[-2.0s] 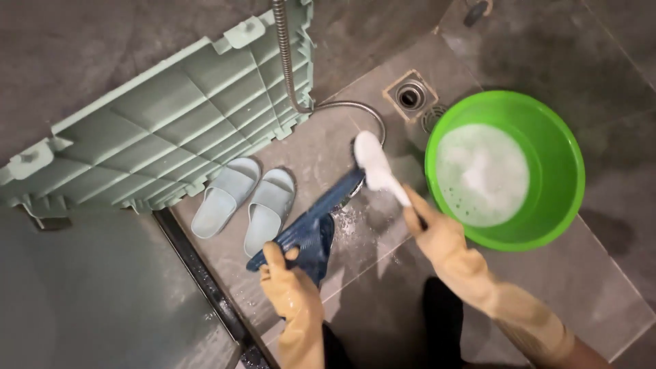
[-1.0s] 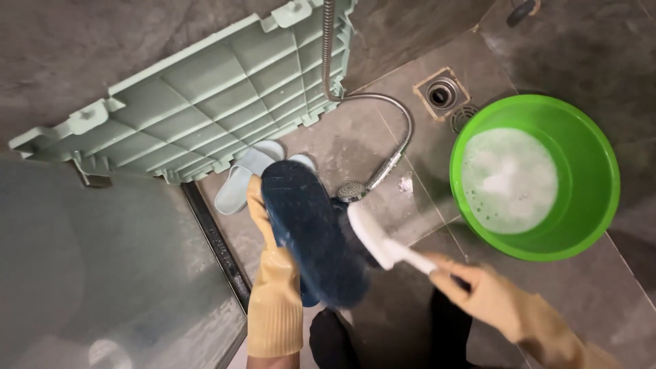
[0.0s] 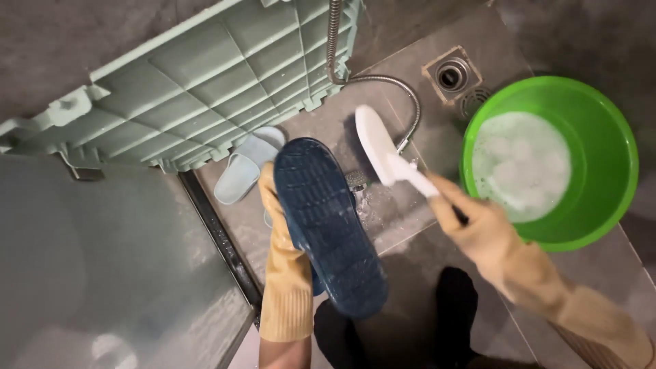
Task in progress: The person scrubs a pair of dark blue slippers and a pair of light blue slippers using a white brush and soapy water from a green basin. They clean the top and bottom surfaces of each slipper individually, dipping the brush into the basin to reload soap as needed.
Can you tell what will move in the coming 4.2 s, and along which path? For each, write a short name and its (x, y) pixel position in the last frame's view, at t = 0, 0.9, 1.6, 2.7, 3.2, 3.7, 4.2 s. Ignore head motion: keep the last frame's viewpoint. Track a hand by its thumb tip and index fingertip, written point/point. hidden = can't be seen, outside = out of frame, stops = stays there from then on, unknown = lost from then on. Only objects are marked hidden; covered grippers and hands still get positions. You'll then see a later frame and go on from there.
white scrub brush: (391, 162) (360, 232) (347, 167) (346, 217) (359, 249) (373, 275) (568, 180)
dark blue slipper: (329, 225) (300, 198) (346, 204) (321, 213) (293, 207) (291, 209) (391, 252)
left hand: (285, 180)/(285, 187) (274, 163)/(274, 170) (297, 171)/(308, 189) (273, 157)/(281, 170) (247, 178)/(251, 175) (231, 182)/(238, 186) (396, 194)/(390, 213)
right hand: (466, 237)/(421, 186) (415, 267)/(400, 242) (379, 209)/(376, 194) (392, 254)/(382, 229) (418, 273)/(398, 241) (426, 299)/(408, 267) (574, 228)/(575, 213)

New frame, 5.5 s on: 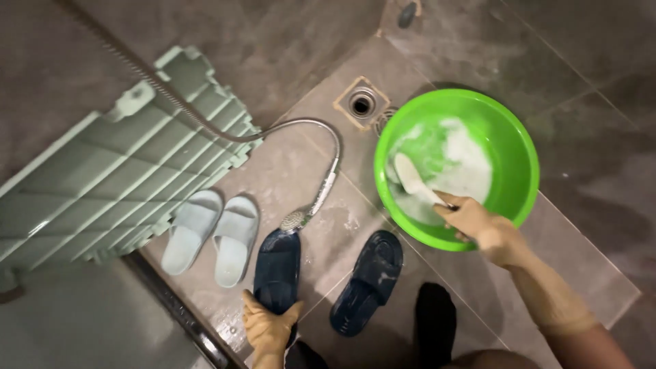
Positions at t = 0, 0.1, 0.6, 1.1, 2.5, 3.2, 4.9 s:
white scrub brush: (417, 184) (423, 174) (418, 196) (424, 185) (298, 261) (292, 247) (315, 204)
dark blue slipper: (277, 277) (277, 281) (319, 297) (310, 250) (284, 214) (264, 236) (251, 254)
left hand: (302, 303)/(241, 291) (299, 302)/(250, 293) (313, 298)/(304, 287) (304, 260)/(306, 257) (270, 211)/(284, 205) (236, 234)/(261, 220) (248, 260)/(265, 241)
right hand: (435, 206)/(436, 188) (439, 206)/(440, 191) (436, 221)/(438, 207) (434, 222)/(443, 205) (341, 276)/(334, 256) (338, 275)/(331, 257) (356, 263)/(354, 245)

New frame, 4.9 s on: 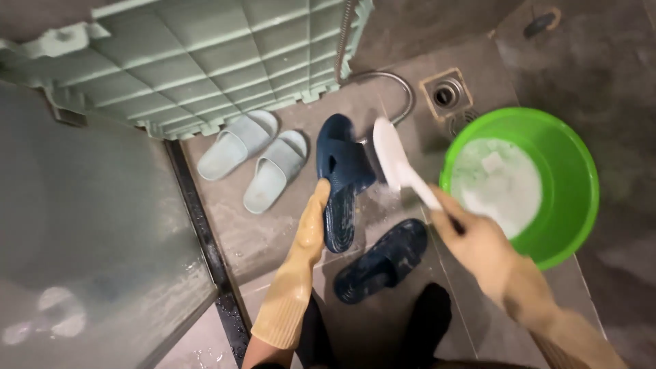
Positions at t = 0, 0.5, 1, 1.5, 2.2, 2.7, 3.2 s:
white scrub brush: (399, 166) (384, 169) (361, 216) (376, 201) (401, 208) (405, 215) (421, 202)
dark blue slipper: (341, 181) (357, 182) (336, 180) (345, 187) (352, 247) (331, 247) (313, 235)
left hand: (331, 186)/(339, 180) (332, 212)/(349, 181) (312, 178)/(338, 177) (324, 183)/(348, 185) (341, 248)/(346, 251) (305, 229)/(338, 249) (278, 231)/(318, 254)
right hand: (421, 235)/(418, 220) (415, 218)/(412, 201) (405, 256)/(396, 229) (412, 254)/(404, 224) (454, 255)/(438, 221) (466, 256)/(446, 224) (476, 241)/(459, 223)

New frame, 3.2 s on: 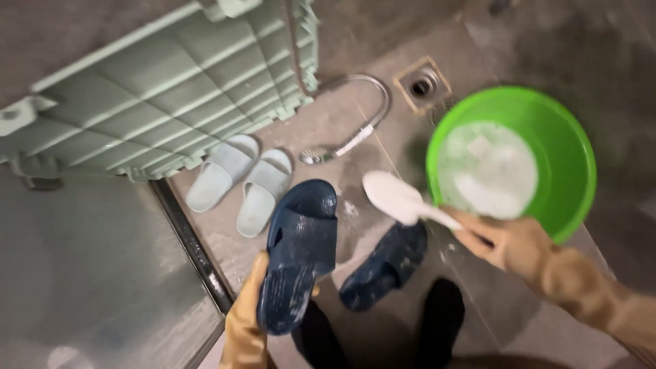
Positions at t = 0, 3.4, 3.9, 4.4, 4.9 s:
white scrub brush: (403, 203) (467, 191) (459, 186) (482, 180) (541, 193)
dark blue slipper: (298, 254) (329, 245) (316, 240) (308, 236) (318, 227)
left hand: (262, 256)/(306, 272) (334, 275)/(324, 253) (322, 273)/(320, 257) (309, 269)/(294, 245) (320, 253)/(324, 236)
right hand: (463, 235)/(444, 218) (490, 229)/(492, 217) (480, 230)/(478, 219) (488, 197)/(491, 187) (555, 223)/(548, 214)

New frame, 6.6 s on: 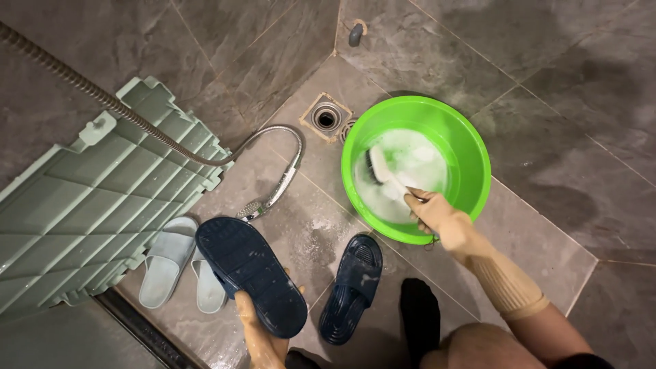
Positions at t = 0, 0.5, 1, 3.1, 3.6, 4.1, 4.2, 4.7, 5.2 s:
white scrub brush: (385, 174) (363, 176) (248, 216) (289, 202) (293, 221) (287, 261) (286, 223) (288, 265) (285, 233)
dark blue slipper: (251, 276) (236, 265) (253, 259) (276, 253) (272, 246) (246, 246) (271, 245) (252, 240) (269, 221)
left hand: (248, 261)/(292, 244) (216, 282)/(257, 260) (231, 252)/(265, 256) (265, 286)/(275, 260) (288, 285)/(279, 257) (255, 279)/(268, 262) (271, 290)/(285, 261) (243, 252)/(266, 249) (244, 243)/(270, 242)
right hand: (411, 194)/(415, 174) (391, 225)/(391, 203) (290, 250)/(279, 228) (320, 228)/(314, 209) (337, 262)/(328, 249) (329, 282)/(331, 274) (324, 259)/(328, 250) (336, 285)/(320, 259) (340, 267)/(320, 243)

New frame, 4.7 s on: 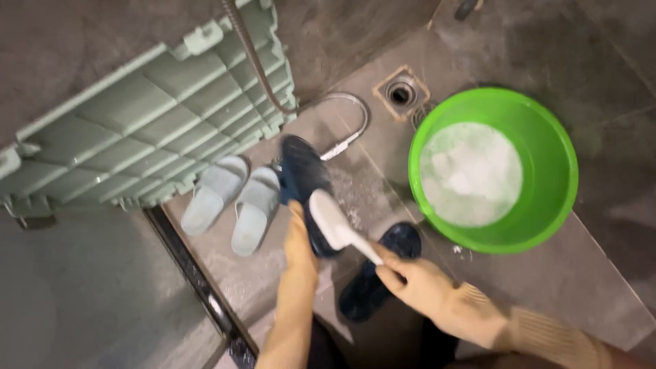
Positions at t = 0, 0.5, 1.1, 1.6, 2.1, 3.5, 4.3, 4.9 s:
white scrub brush: (337, 228) (343, 195) (343, 191) (331, 197) (335, 229) (364, 185) (364, 265) (354, 253)
dark blue slipper: (308, 193) (321, 180) (321, 186) (316, 191) (289, 184) (321, 214) (314, 199) (328, 211)
left hand: (299, 202)/(317, 206) (295, 195)/(315, 201) (278, 228)/(293, 207) (286, 205)/(301, 219) (283, 209)/(292, 205) (293, 222)/(324, 213) (298, 215)/(315, 219) (313, 219)/(329, 221)
right hand: (383, 262)/(371, 231) (393, 245)/(376, 215) (387, 238)/(376, 211) (382, 244)/(372, 227) (386, 261)/(373, 234) (385, 205)/(385, 196) (427, 293)/(401, 268) (398, 278)/(392, 265)

